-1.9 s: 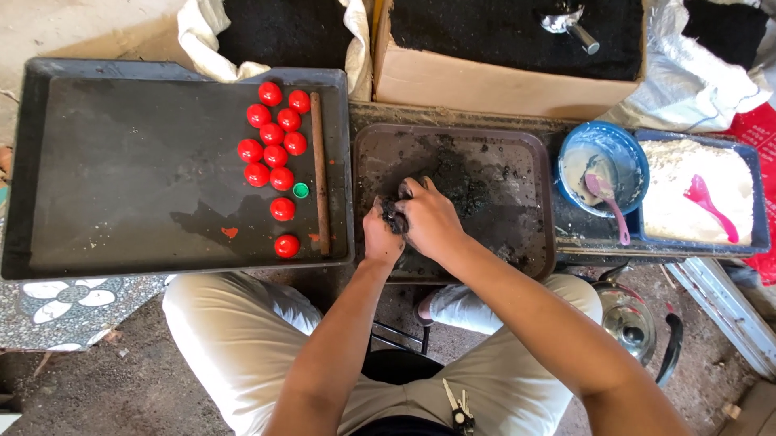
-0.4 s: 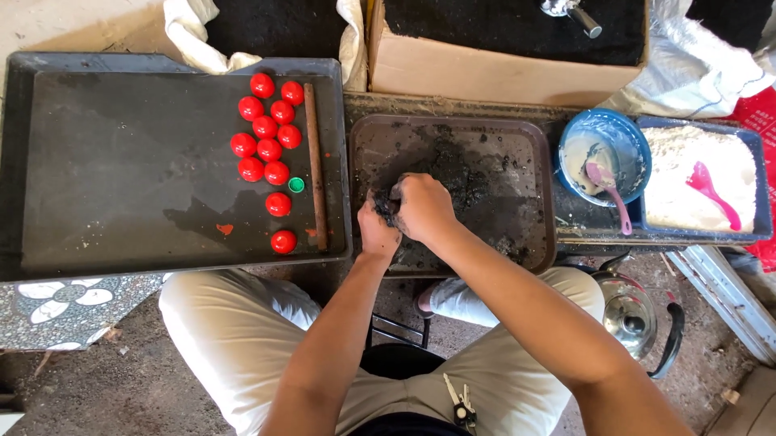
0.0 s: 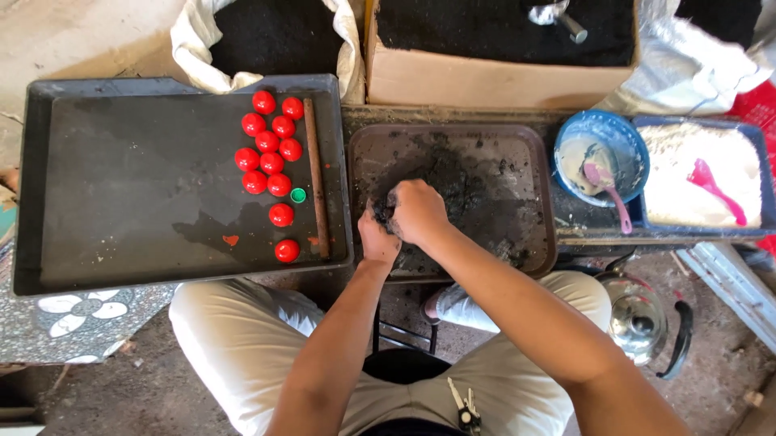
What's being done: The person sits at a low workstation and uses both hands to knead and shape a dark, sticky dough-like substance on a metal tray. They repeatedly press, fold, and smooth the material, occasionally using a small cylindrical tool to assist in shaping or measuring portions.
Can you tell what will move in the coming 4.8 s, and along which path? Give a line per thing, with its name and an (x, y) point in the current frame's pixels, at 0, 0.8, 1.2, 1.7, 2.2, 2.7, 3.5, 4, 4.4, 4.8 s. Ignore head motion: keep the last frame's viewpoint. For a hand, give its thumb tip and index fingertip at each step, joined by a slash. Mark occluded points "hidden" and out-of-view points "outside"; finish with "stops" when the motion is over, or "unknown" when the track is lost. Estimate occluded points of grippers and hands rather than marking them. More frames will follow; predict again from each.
left hand: (405, 212)/(389, 200) (397, 214)/(388, 210) (387, 206)/(387, 197) (364, 204)/(380, 206) (372, 200)/(389, 197) (407, 215)/(391, 202) (373, 209)/(385, 200) (394, 204)/(390, 213) (386, 215)/(385, 209) (376, 201)/(384, 215)
right hand: (400, 210)/(404, 217) (393, 221)/(386, 215) (403, 227)/(393, 224) (394, 236)/(388, 217) (389, 235)/(388, 208) (413, 220)/(412, 201) (390, 228)/(385, 216) (385, 226)/(378, 214) (394, 200)/(388, 195) (381, 207)/(385, 193)

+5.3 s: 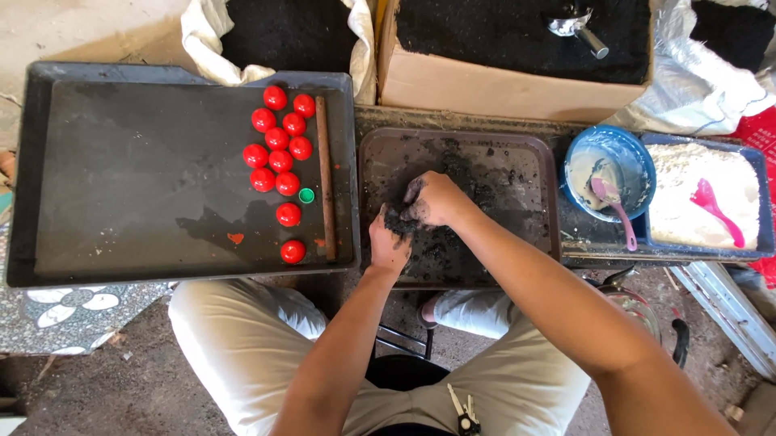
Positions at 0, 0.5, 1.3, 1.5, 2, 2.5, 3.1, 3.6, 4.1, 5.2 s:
left hand: (387, 206)/(394, 230) (400, 215)/(407, 222) (408, 220)/(413, 236) (407, 214)/(407, 228) (418, 232)/(402, 213) (408, 217)/(404, 221) (380, 213)/(392, 219) (389, 211)/(404, 217) (394, 208)/(406, 215) (402, 205)/(392, 210)
right hand: (403, 209)/(403, 199) (400, 211)/(402, 204) (389, 217)/(405, 217) (399, 214)/(405, 213) (406, 212)/(402, 198) (402, 226)/(406, 210) (399, 211)/(390, 207) (407, 221)/(399, 218) (399, 216)/(403, 198) (403, 199)/(408, 197)

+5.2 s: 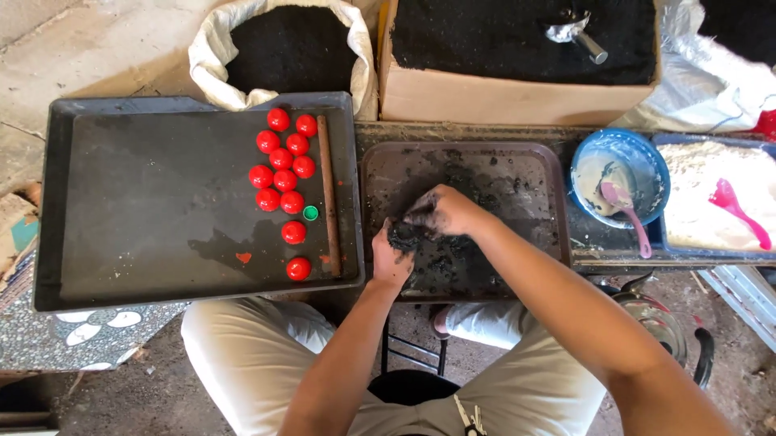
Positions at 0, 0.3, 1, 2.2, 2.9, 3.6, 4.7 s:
left hand: (405, 217)/(396, 222) (405, 221)/(395, 217) (405, 225)/(401, 221) (388, 220)/(401, 216) (394, 218)/(402, 206) (402, 225)/(402, 207) (427, 238)/(402, 220)
right hand: (402, 214)/(409, 211) (397, 223)/(397, 217) (399, 228)/(401, 215) (421, 247)/(425, 237) (415, 236)/(409, 223) (410, 230)/(413, 219) (405, 224)/(421, 225)

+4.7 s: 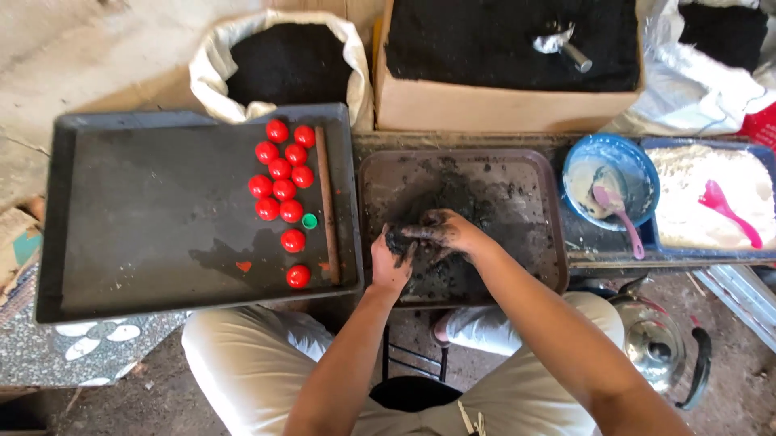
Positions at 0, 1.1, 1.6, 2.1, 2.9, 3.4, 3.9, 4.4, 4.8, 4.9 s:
left hand: (426, 244)/(401, 227) (386, 231)/(399, 226) (405, 236)/(402, 222) (420, 242)/(405, 223) (417, 238)/(408, 227) (412, 238)/(408, 230) (399, 229)/(403, 232) (414, 243)/(406, 234) (406, 251)/(402, 254) (407, 247)/(404, 248)
right hand: (404, 230)/(419, 231) (403, 240)/(411, 233) (401, 246)/(412, 240) (407, 236)/(414, 230) (403, 231)/(410, 229) (396, 225)/(407, 227) (405, 230)/(415, 237) (405, 235)/(410, 234) stops

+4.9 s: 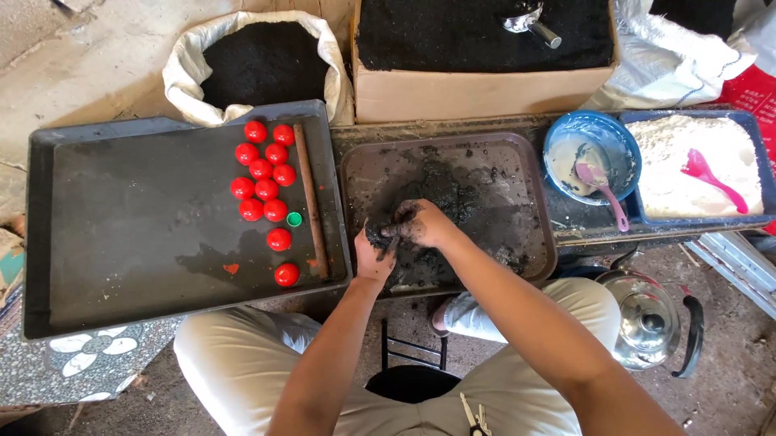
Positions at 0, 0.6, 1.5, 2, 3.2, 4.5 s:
left hand: (394, 237)/(391, 238) (392, 232)/(395, 231) (388, 230)/(397, 230) (398, 239)/(393, 228) (403, 236)/(402, 229) (389, 221)/(388, 227)
right hand: (387, 229)/(394, 224) (388, 236)/(393, 228) (383, 235)/(394, 224) (380, 226)/(389, 219) (384, 230)/(397, 222) (378, 211)/(380, 200)

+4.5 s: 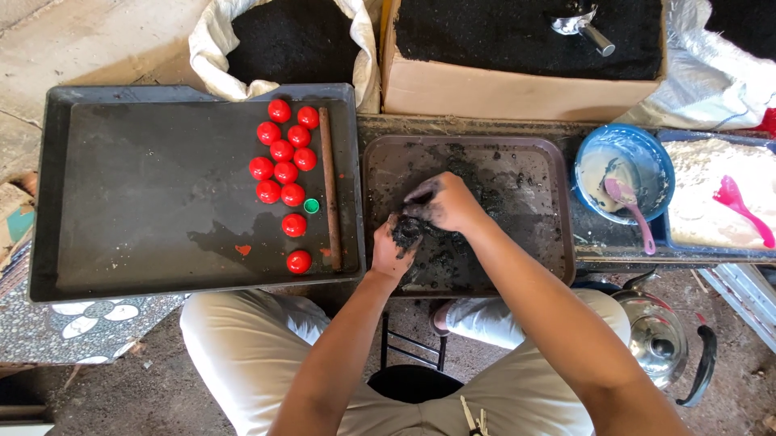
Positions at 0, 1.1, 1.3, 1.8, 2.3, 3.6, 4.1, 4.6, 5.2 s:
left hand: (408, 219)/(407, 225) (398, 211)/(399, 209) (397, 211)/(399, 206) (394, 215)/(399, 203) (392, 228)/(403, 218) (390, 225)/(402, 219) (393, 224)/(403, 218) (396, 226)/(402, 218) (406, 228)/(406, 220)
right hand: (404, 210)/(407, 198) (421, 233)/(419, 227) (414, 228)/(413, 216) (413, 222)/(420, 221) (410, 217)/(416, 217) (413, 219)/(418, 214) (412, 211)/(414, 203) (402, 226)/(412, 221) (415, 237)/(409, 234)

